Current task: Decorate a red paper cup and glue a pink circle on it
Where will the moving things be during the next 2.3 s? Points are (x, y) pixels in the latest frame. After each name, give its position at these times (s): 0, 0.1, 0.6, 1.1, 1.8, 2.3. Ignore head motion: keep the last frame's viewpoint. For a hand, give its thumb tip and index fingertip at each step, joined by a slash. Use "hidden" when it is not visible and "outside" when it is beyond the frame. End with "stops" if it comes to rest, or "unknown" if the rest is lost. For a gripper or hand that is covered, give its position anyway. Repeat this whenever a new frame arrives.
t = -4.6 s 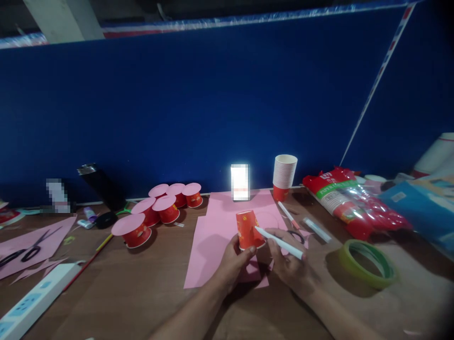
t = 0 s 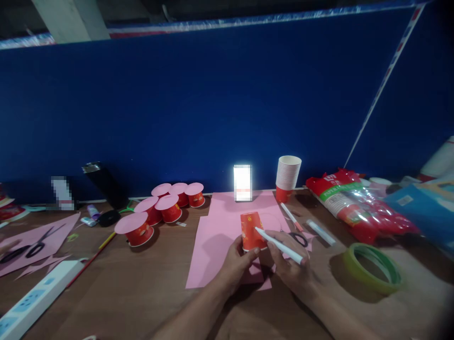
right hand: (273, 244)/(265, 236) (273, 244)/(265, 237) (271, 244)/(264, 235) (272, 243)/(265, 238) (266, 243)/(267, 225) (272, 240)/(269, 224)

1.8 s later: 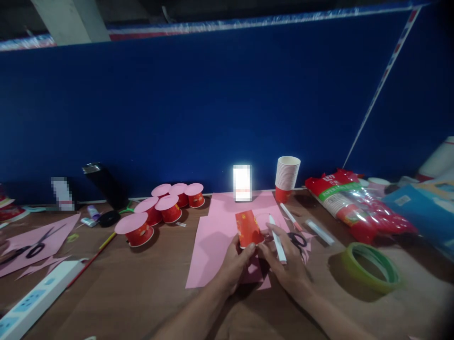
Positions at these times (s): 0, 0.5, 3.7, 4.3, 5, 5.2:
right hand: (265, 243)/(266, 225) (271, 239)/(268, 223) (274, 243)/(266, 235) unknown

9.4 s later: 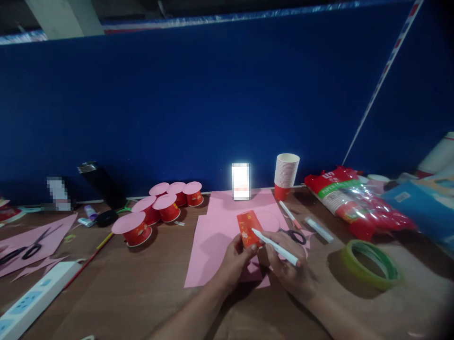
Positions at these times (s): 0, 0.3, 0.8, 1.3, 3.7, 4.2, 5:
white marker pen: (275, 246) (276, 247) (274, 246) (275, 247) (282, 243) (282, 243) (277, 234)
left hand: (256, 244)/(256, 233) (257, 245)/(256, 233) (257, 245)/(257, 234) (257, 245)/(257, 234) (256, 244)/(256, 233) (256, 243)/(256, 232) (246, 238)/(251, 228)
right hand: (269, 246)/(261, 239) (269, 245)/(261, 239) (269, 245)/(260, 238) (269, 247)/(260, 239) (275, 244)/(269, 241) (275, 243)/(268, 238) (266, 241)/(269, 217)

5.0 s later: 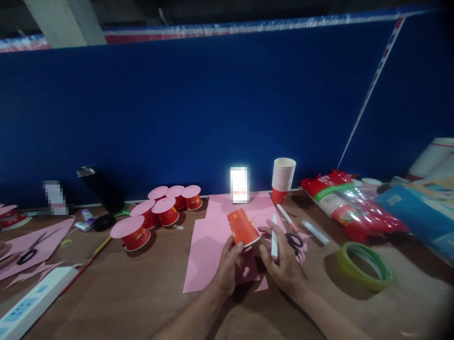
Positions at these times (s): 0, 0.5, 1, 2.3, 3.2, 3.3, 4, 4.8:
left hand: (244, 241)/(249, 231) (237, 236)/(245, 232) (236, 235)/(247, 234) (244, 240)/(238, 228) (240, 237)/(235, 225) (242, 237)/(234, 225) (249, 243)/(237, 230) (247, 242)/(233, 231)
right hand: (264, 244)/(267, 220) (271, 241)/(265, 218) (269, 242)/(263, 220) (263, 239)/(261, 230) stops

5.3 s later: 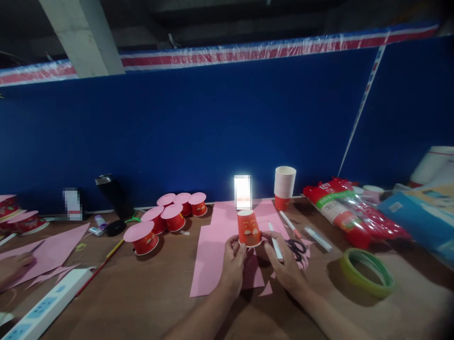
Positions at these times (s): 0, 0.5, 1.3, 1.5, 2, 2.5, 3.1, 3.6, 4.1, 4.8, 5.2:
red paper cup: (248, 229) (248, 229) (251, 229) (253, 231) (249, 234) (242, 234) (249, 239) (256, 251) (252, 257) stops
white marker pen: (275, 243) (275, 243) (277, 241) (276, 241) (289, 234) (285, 235) (276, 242) (277, 241) (274, 242) (296, 226) (304, 219)
left hand: (245, 241)/(239, 237) (243, 241)/(238, 232) (242, 241)/(240, 231) (242, 242)/(241, 232) (236, 239)/(234, 230) (225, 232)/(225, 221) (233, 233)/(231, 228) (243, 242)/(245, 250) (251, 257)/(244, 234) (235, 236)/(238, 231) (234, 237)/(238, 232)
right hand: (267, 243)/(263, 235) (266, 243)/(262, 236) (268, 244)/(266, 233) (266, 246)/(266, 232) (280, 235)/(281, 223) (277, 236)/(278, 224) (264, 246)/(266, 231) (266, 244)/(266, 231) (270, 246)/(263, 231) unknown

